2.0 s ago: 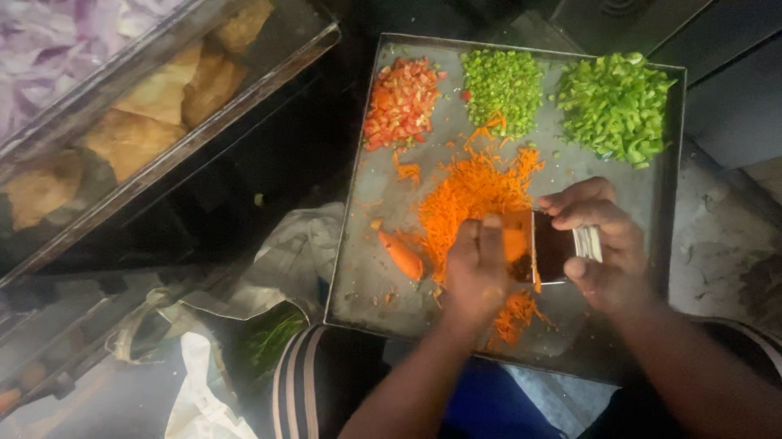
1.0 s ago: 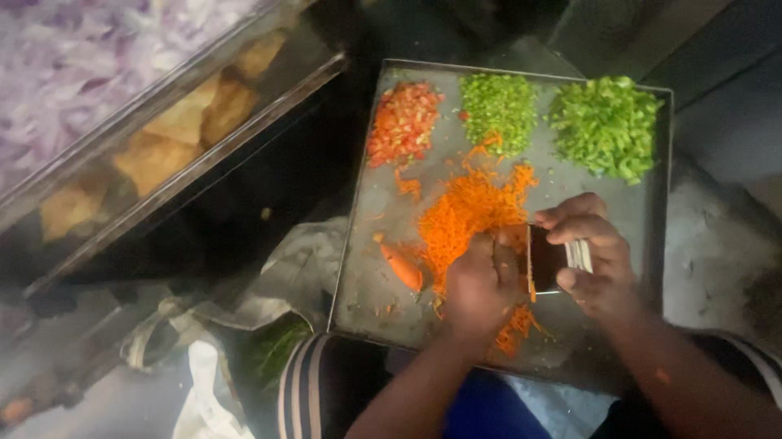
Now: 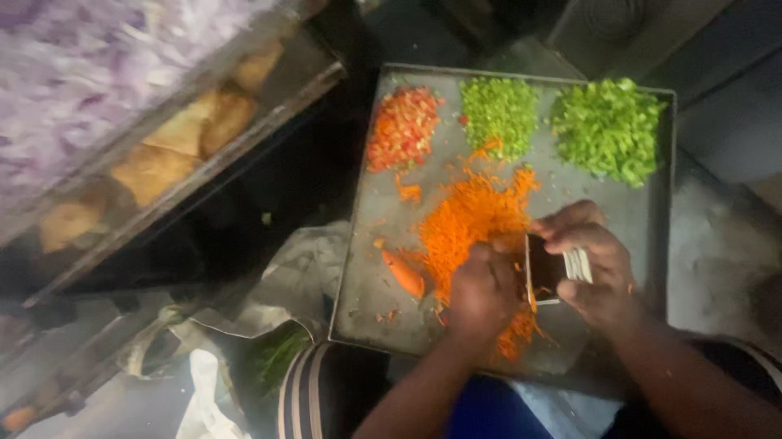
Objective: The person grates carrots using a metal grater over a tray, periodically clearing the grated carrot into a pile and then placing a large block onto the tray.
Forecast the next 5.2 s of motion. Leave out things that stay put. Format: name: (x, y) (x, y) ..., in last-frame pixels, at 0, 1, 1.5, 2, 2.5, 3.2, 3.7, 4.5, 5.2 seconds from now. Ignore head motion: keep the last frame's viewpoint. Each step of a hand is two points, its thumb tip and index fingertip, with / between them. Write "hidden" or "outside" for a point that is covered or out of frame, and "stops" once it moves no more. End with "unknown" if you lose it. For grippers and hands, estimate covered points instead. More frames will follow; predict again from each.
left hand: (499, 257)/(495, 260) (498, 272)/(486, 264) (481, 259)/(490, 271) (505, 266)/(496, 275) (504, 256)/(498, 271) (503, 247)/(500, 262) (504, 253)/(502, 263) (502, 254)/(499, 270) (511, 261)/(506, 272)

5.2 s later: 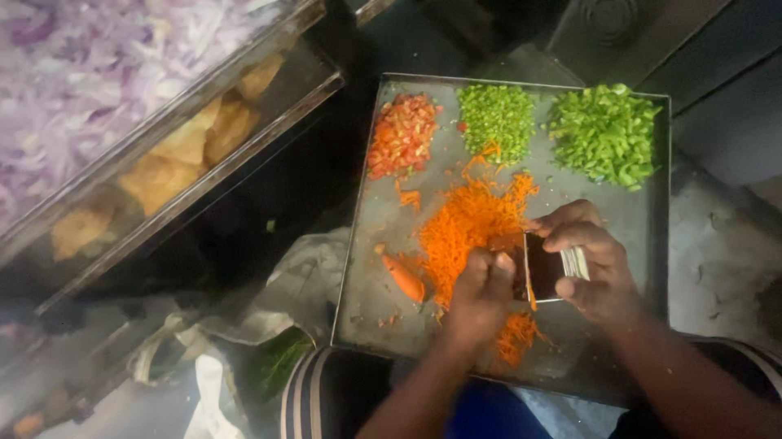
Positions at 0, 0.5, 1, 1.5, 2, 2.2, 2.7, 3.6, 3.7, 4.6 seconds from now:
metal box grater: (538, 267) (535, 263) (533, 267) (526, 264) (527, 265) (522, 265) (526, 263) (592, 250) (649, 248) (615, 258)
left hand: (505, 263)/(501, 273) (499, 255)/(498, 267) (498, 251)/(497, 265) (501, 258)/(502, 266) (507, 264)/(504, 278) (490, 250)/(495, 264) (509, 277)/(501, 261) (429, 235)/(419, 227) (423, 232)/(414, 226) (400, 233)/(392, 224)
right hand: (556, 286)/(546, 248) (556, 284)/(546, 244) (561, 291)/(549, 252) (558, 288)/(547, 247) (556, 287)/(547, 247) (552, 283)/(543, 246) (566, 284)/(551, 244) (575, 279)/(579, 244) (594, 268)/(604, 230) (675, 259)/(677, 228)

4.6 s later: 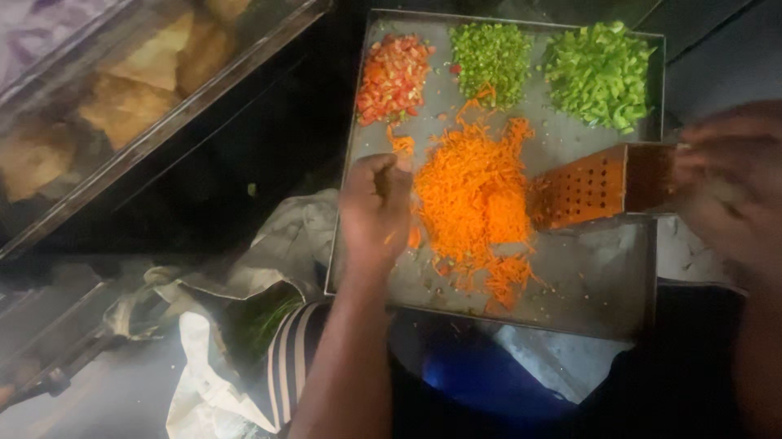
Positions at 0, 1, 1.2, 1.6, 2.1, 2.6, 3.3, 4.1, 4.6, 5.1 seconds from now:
tapered carrot piece: (413, 237) (413, 237) (413, 237) (413, 237) (413, 237) (413, 237) (413, 237) (413, 237) (388, 203) (357, 162)
pile of grated carrot: (474, 195) (471, 200) (468, 198) (481, 182) (471, 189) (484, 183) (475, 188) (467, 186) stops
left hand: (402, 173)/(392, 165) (404, 161)/(394, 159) (403, 162)/(392, 158) (397, 166)/(389, 154) (395, 172)/(392, 154) (398, 175)/(391, 155) (411, 183)/(406, 159) (342, 171)/(324, 151) (415, 213)/(401, 195) (382, 188)/(341, 150)
right hand: (667, 190)/(672, 158) (465, 170)/(468, 123) (485, 223)/(458, 170) (513, 123)/(545, 95) (522, 216)/(525, 158) (513, 237)/(521, 241) (493, 252)/(496, 235) (486, 264)/(486, 244) (483, 278)/(478, 244) (472, 261)/(473, 232)

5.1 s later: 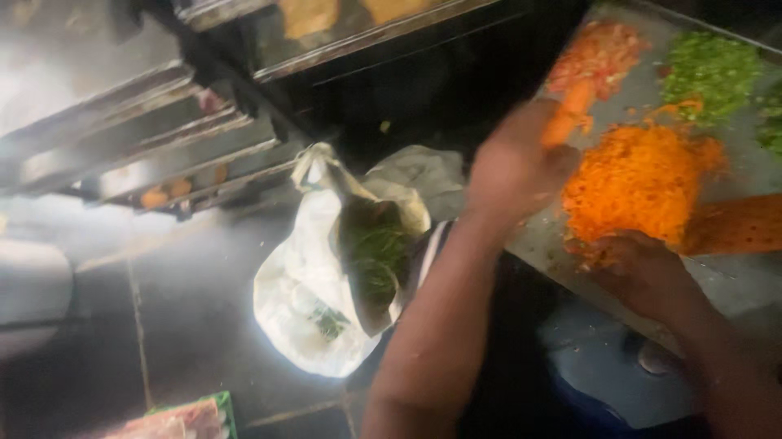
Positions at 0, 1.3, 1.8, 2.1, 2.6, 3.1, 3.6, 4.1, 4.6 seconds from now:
metal box grater: (739, 226) (739, 226) (739, 226) (739, 226) (739, 226) (739, 226) outside outside (485, 143)
pile of grated carrot: (635, 183) (633, 205) (631, 214) (605, 217) (653, 218) (653, 218) (653, 218) (653, 218) (609, 230)
left hand: (567, 152)/(550, 100) (569, 207)/(566, 159) (607, 212)/(585, 182) (578, 171)/(565, 148) (535, 184)/(536, 177) (524, 221)/(526, 206) (523, 216)/(519, 209) (737, 292)/(770, 154) (478, 97)/(459, 75)
right hand: (587, 269)/(599, 243) (604, 312)/(593, 287) (604, 257)/(660, 216) (633, 185)/(681, 174) (689, 268)/(709, 249) (717, 290)/(738, 284) outside outside (587, 206)/(605, 166)

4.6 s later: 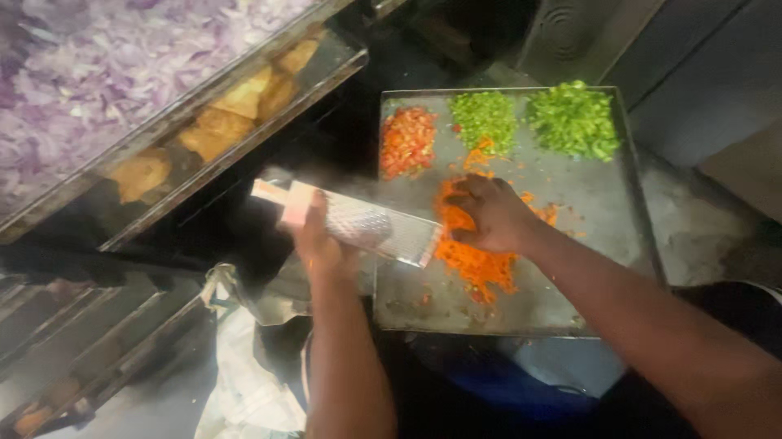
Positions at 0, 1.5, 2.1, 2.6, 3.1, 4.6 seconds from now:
metal box grater: (352, 222) (378, 212) (400, 214) (427, 214) (434, 210) (447, 216)
pile of grated carrot: (477, 244) (547, 224) (549, 224) (566, 217) (564, 199) (599, 193)
left hand: (320, 197)/(302, 182) (392, 200)/(330, 177) (405, 208)/(369, 181) (443, 212)/(401, 183) (450, 208)/(406, 181) (466, 223)/(427, 185)
right hand: (454, 232)/(449, 197) (449, 208)/(441, 180) (483, 291)/(469, 262) (610, 219)/(648, 202) (547, 233)/(572, 190) (636, 217)/(634, 207)

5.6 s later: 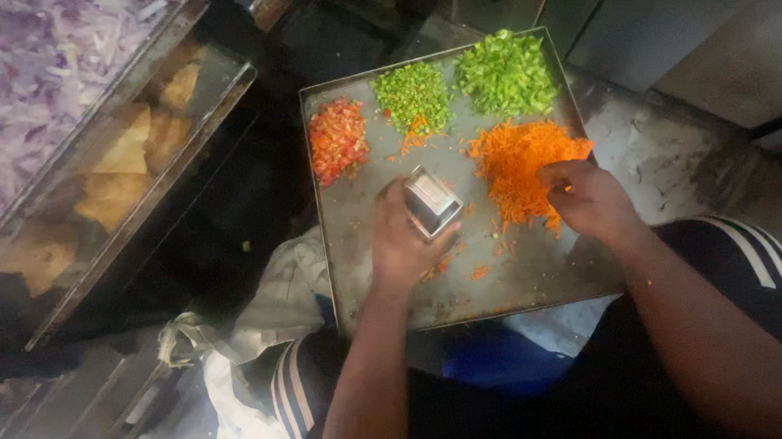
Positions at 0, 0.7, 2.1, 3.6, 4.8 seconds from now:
metal box grater: (429, 205) (400, 187) (389, 199) (402, 187) (409, 190)
pile of grated carrot: (525, 165) (525, 165) (542, 159) (556, 157) (517, 168)
left hand: (456, 225)/(405, 179) (434, 204)/(367, 161) (406, 204)/(343, 167) (427, 207)/(364, 157) (435, 210)/(369, 160)
right hand: (556, 194)/(547, 174) (506, 239)/(496, 217) (517, 246)/(493, 215) (485, 143)/(495, 138) (477, 237)/(471, 221)

